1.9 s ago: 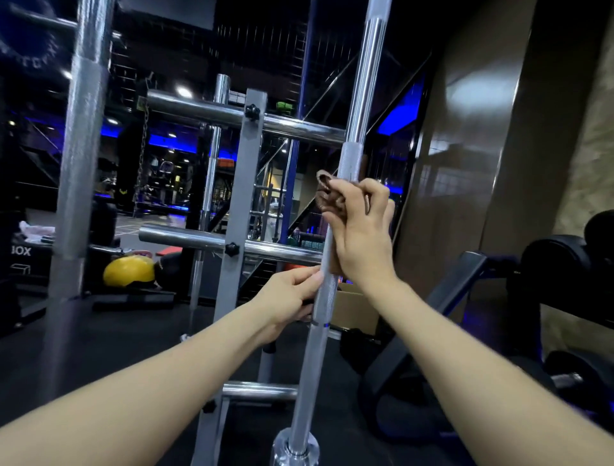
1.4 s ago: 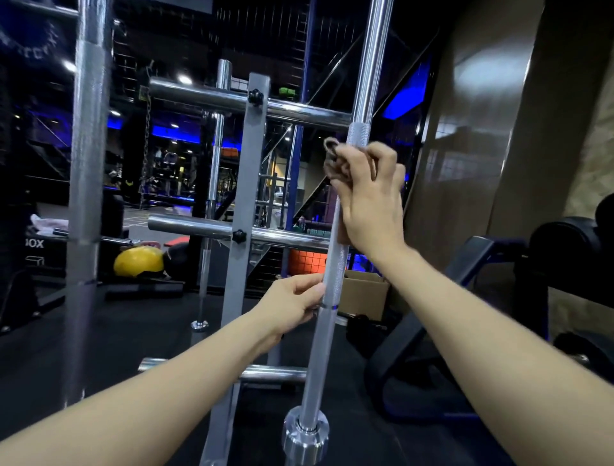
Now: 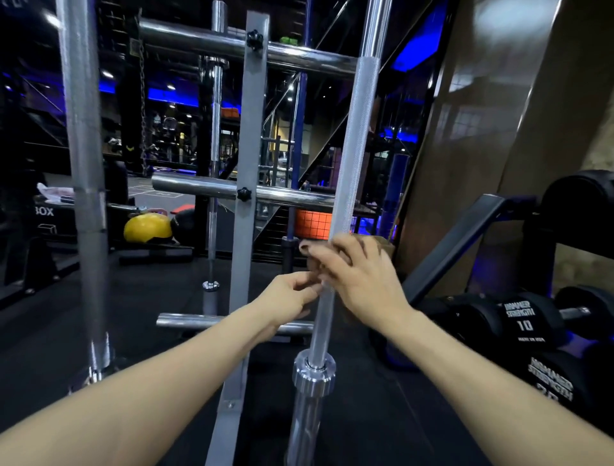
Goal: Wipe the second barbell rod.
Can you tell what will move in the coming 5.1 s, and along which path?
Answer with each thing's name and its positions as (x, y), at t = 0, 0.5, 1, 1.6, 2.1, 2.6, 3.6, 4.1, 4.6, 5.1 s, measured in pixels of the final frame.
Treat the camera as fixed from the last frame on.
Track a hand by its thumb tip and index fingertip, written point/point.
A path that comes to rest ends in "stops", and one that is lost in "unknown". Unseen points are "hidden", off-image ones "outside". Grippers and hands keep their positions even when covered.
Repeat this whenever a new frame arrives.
brown cleaning cloth: (328, 258) (330, 261) (323, 276) (332, 216) (332, 202) (335, 234) (326, 287) (325, 323) (320, 343) (312, 350)
left hand: (321, 287)/(331, 280) (319, 285)/(330, 276) (315, 292)/(328, 283) (325, 292)/(335, 282) (334, 296)/(339, 287) (330, 295)/(336, 282) (315, 363)/(316, 341) (314, 374)/(308, 354) (313, 372)/(307, 350) (314, 374)/(307, 361)
right hand: (321, 266)/(312, 241) (320, 262)/(316, 237) (312, 281)/(320, 265) (323, 222)/(326, 197) (326, 205)/(330, 179) (334, 244)/(327, 219) (327, 292)/(328, 264) (322, 324)/(318, 302) (319, 341)/(310, 322) (309, 355)/(300, 337)

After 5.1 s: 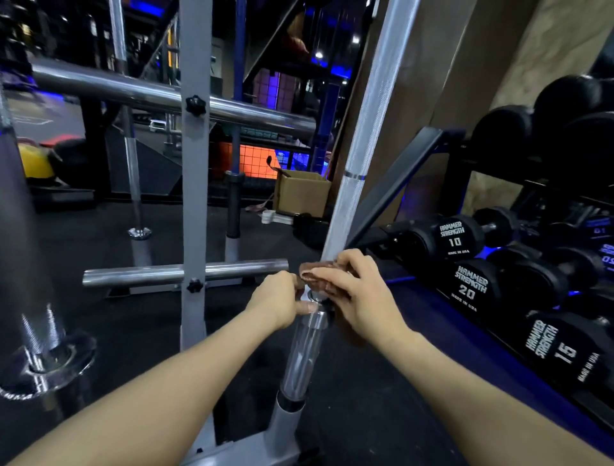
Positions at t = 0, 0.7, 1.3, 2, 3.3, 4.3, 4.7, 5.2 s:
brown cleaning cloth: (326, 282) (329, 272) (383, 296) (344, 276) (351, 316) (333, 332) (351, 315) (337, 325)
left hand: (317, 306)/(304, 296) (315, 307)/(300, 295) (314, 304)/(304, 291) (308, 304)/(300, 298) (310, 307)/(302, 294) (314, 305)/(307, 287) (380, 216)/(351, 199) (367, 186)/(359, 208)
right hand: (323, 289)/(311, 272) (324, 282)/(315, 257) (366, 275)/(360, 255) (346, 234)/(348, 209) (346, 284)/(336, 256) (330, 308)/(315, 291) (358, 281)/(348, 264) (341, 288)/(334, 271)

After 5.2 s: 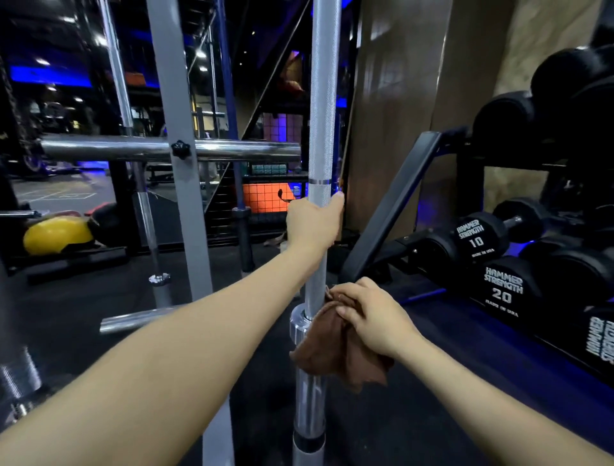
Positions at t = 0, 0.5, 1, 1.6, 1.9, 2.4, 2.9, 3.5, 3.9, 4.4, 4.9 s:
brown cleaning cloth: (336, 344) (342, 295) (316, 287) (313, 285) (330, 336) (341, 343) (342, 372) (326, 376) (332, 373) (311, 375) (306, 395)
left hand: (340, 192)/(332, 214) (337, 178)/(328, 200) (350, 154)/(336, 173) (286, 201)/(312, 236) (298, 262)/(321, 289) (306, 316)/(317, 300) (303, 312)/(309, 296) (286, 325)/(296, 310) (290, 334)/(294, 309) (285, 356)/(288, 332) (278, 379)/(294, 364)
right hand: (335, 303)/(327, 286) (347, 261)/(341, 240) (311, 264)/(332, 235) (300, 257)/(332, 231) (315, 310)/(328, 294) (313, 304)/(307, 303) (326, 342)/(321, 315) (312, 340)/(309, 309) (324, 339)/(318, 308) (307, 370)/(345, 331) (302, 373)/(343, 340)

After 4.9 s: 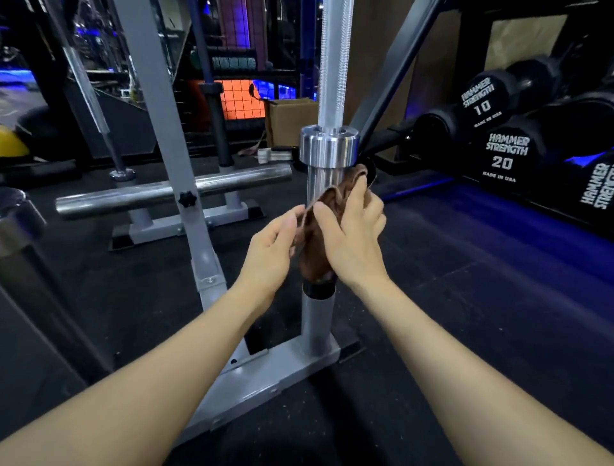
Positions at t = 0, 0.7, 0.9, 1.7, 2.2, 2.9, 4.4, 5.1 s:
brown cleaning cloth: (324, 229) (323, 260) (321, 266) (315, 259) (317, 265) (317, 235) (347, 274) (330, 278)
left hand: (291, 214)/(306, 204) (294, 220)/(314, 213) (294, 220)/(316, 215) (289, 223)/(314, 223) (289, 227)/(312, 225) (289, 227)/(313, 225) (333, 270)/(332, 247) (312, 237)/(296, 236)
right hand: (320, 201)/(366, 166) (317, 241)/(353, 207) (320, 231)/(354, 201) (313, 235)/(355, 206) (312, 245)/(354, 213) (318, 204)/(364, 175) (373, 270)/(376, 216) (340, 242)/(353, 226)

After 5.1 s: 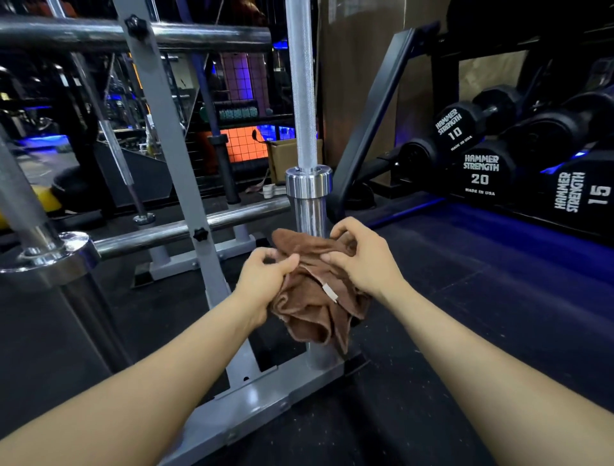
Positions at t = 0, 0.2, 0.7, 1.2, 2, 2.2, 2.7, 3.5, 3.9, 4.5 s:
brown cleaning cloth: (317, 286) (316, 253) (305, 232) (303, 223) (299, 246) (296, 226) (301, 226) (365, 300) (327, 278) (346, 330)
left hand: (299, 254)/(288, 255) (298, 231)/(288, 228) (295, 226)/(309, 224) (273, 258)/(283, 248) (277, 267)/(288, 263) (280, 265)/(293, 262) (277, 267)/(293, 267) (287, 268)/(302, 271) stops
right hand: (322, 256)/(331, 242) (329, 218)/(329, 211) (289, 253)/(300, 206) (310, 243)/(297, 217) (299, 263)/(295, 240) (291, 241)/(296, 219) (307, 238)/(304, 219) (357, 282)/(350, 277) (329, 239)/(334, 214) (334, 300)/(330, 294)

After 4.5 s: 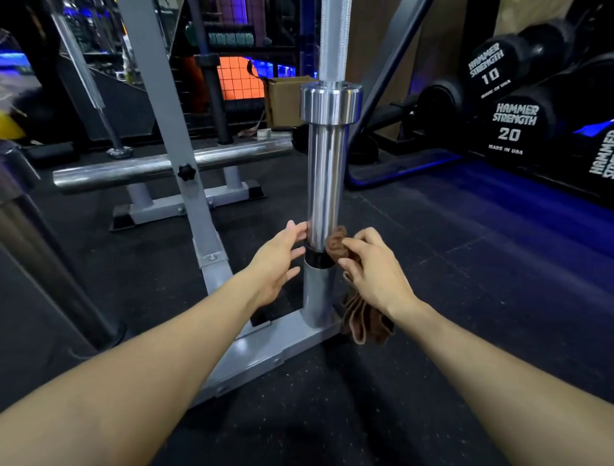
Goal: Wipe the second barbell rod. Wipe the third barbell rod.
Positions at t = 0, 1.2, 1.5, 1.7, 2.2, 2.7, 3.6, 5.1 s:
brown cleaning cloth: (355, 290) (379, 283) (354, 287) (359, 290) (373, 304) (536, 378) hidden outside
left hand: (292, 221)/(310, 222) (294, 230)/(306, 238) (295, 234)/(307, 240) (295, 235)/(308, 240) (303, 257)/(315, 269) (429, 340)/(427, 349) unknown
right hand: (343, 257)/(339, 249) (371, 248)/(369, 239) (353, 247)/(348, 237) (354, 253)/(348, 249) (361, 273)/(347, 256) (508, 319)/(480, 293) unknown

